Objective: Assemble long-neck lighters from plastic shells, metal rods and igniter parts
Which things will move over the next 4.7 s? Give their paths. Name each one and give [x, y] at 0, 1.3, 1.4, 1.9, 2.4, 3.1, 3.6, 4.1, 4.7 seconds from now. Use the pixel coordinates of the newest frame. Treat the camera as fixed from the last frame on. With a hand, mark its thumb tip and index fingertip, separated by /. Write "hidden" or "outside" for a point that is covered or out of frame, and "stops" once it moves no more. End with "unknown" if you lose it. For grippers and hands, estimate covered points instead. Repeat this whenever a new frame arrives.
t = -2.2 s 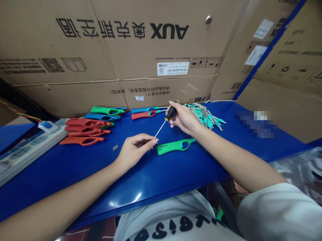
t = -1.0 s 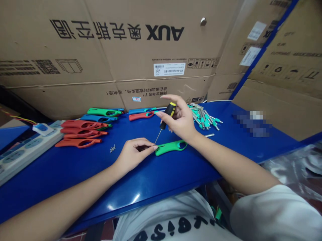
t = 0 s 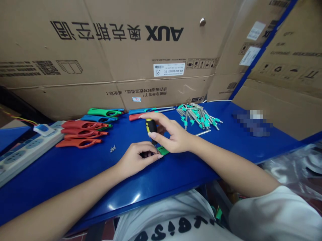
black and yellow screwdriver: [152, 130] [153, 130] [152, 129] [154, 127] [155, 131] [156, 129] [157, 129] [160, 130] [154, 130]
left hand: [161, 156]/[160, 156] [162, 159]/[165, 149] [163, 158]/[165, 149] [165, 156]/[167, 147] stops
right hand: [152, 135]/[140, 118] [153, 137]/[141, 120] [154, 136]/[139, 119] [156, 125]/[142, 115] [153, 131]/[142, 119] [158, 124]/[143, 113] [154, 128]/[147, 119] [150, 136]/[145, 122] [156, 124]/[143, 115]

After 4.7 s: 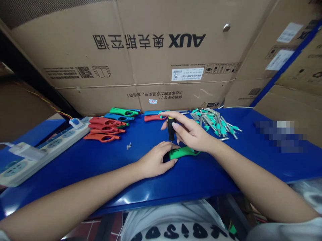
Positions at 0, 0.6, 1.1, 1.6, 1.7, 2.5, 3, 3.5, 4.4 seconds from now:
black and yellow screwdriver: [171, 132] [175, 132] [172, 132] [174, 129] [179, 129] [178, 129] [181, 130] [175, 131] [245, 104]
left hand: [177, 160]/[182, 151] [177, 160]/[182, 152] [176, 160]/[182, 151] [176, 160]/[181, 151] [176, 159]/[181, 151] [177, 159]/[181, 151] [177, 160]/[181, 151] [177, 159]/[180, 151] [169, 160]/[173, 154]
right hand: [174, 127]/[162, 118] [170, 134]/[164, 122] [173, 130]/[161, 119] [168, 132]/[163, 121] [166, 134]/[167, 121] [168, 131]/[165, 119] [172, 129]/[167, 120] [172, 129]/[161, 117] [239, 107]/[238, 106]

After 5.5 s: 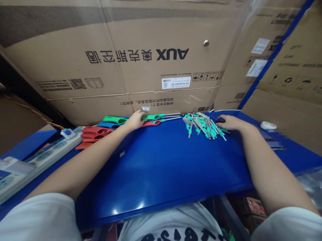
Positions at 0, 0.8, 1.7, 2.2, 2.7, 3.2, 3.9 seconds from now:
green plastic shell half: [115, 120] [123, 122] [162, 158] [158, 152] [159, 153] [167, 157] [167, 160]
green plastic shell half: hidden hidden [163, 160] [159, 156] [158, 150] [159, 149] [153, 146]
left hand: [145, 120]/[148, 117] [126, 124]/[122, 123] [163, 166]/[165, 154] [156, 159]/[157, 151] [157, 157]/[160, 150] [157, 156]/[157, 144] [165, 176]/[167, 160]

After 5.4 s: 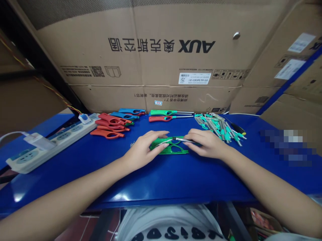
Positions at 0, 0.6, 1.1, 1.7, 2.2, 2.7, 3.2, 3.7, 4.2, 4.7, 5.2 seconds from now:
metal rod with igniter wires: [183, 140] [177, 143] [177, 146] [176, 149] [174, 152] [178, 153] [188, 143] [186, 145] [188, 149] stops
left hand: [167, 145]/[170, 134] [169, 147]/[170, 143] [169, 149]/[170, 147] [170, 154]/[170, 152] [170, 155]/[170, 154] [175, 157]/[175, 158] [169, 151]/[170, 146] [165, 148]/[168, 145] [167, 150]/[168, 148] [167, 149]/[168, 148] [167, 147]/[168, 145]
right hand: [187, 144]/[183, 141] [183, 146]/[178, 142] [182, 150]/[179, 146] [181, 151]/[178, 150] [176, 152]/[177, 155] [174, 155]/[192, 155] [184, 145]/[199, 145] [186, 144]/[195, 149] [190, 148]/[191, 150] [191, 149]/[193, 153] [192, 148]/[194, 154]

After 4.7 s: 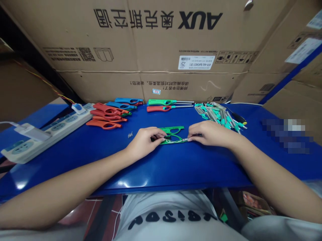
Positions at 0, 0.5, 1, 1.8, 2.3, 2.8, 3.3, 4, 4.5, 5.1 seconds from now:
green plastic shell half: [172, 141] [172, 141] [172, 141] [166, 142] [168, 143] stops
metal rod with igniter wires: [186, 139] [186, 140] [187, 139] [185, 138] [182, 140] [183, 140] [183, 139] [181, 139] [179, 141] [178, 141]
left hand: [165, 139]/[167, 138] [165, 137]/[166, 135] [166, 137]/[165, 135] [168, 137]/[165, 134] [168, 137]/[165, 134] [168, 141]/[167, 137] [167, 140]/[167, 137] [167, 139]/[167, 136] [162, 142]/[166, 140] [164, 146]/[171, 137]
right hand: [190, 139]/[191, 142] [190, 138]/[193, 144] [186, 144]/[181, 138] [174, 143]/[175, 142] [182, 144]/[178, 141] [181, 144]/[181, 140] stops

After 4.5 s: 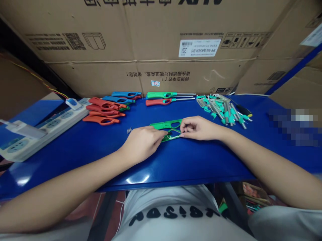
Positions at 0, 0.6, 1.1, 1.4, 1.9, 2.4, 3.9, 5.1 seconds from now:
left hand: [162, 137]/[166, 135] [165, 141]/[171, 132] [165, 141]/[170, 133] [166, 146]/[171, 137] [163, 142]/[170, 136] [164, 142]/[171, 139] stops

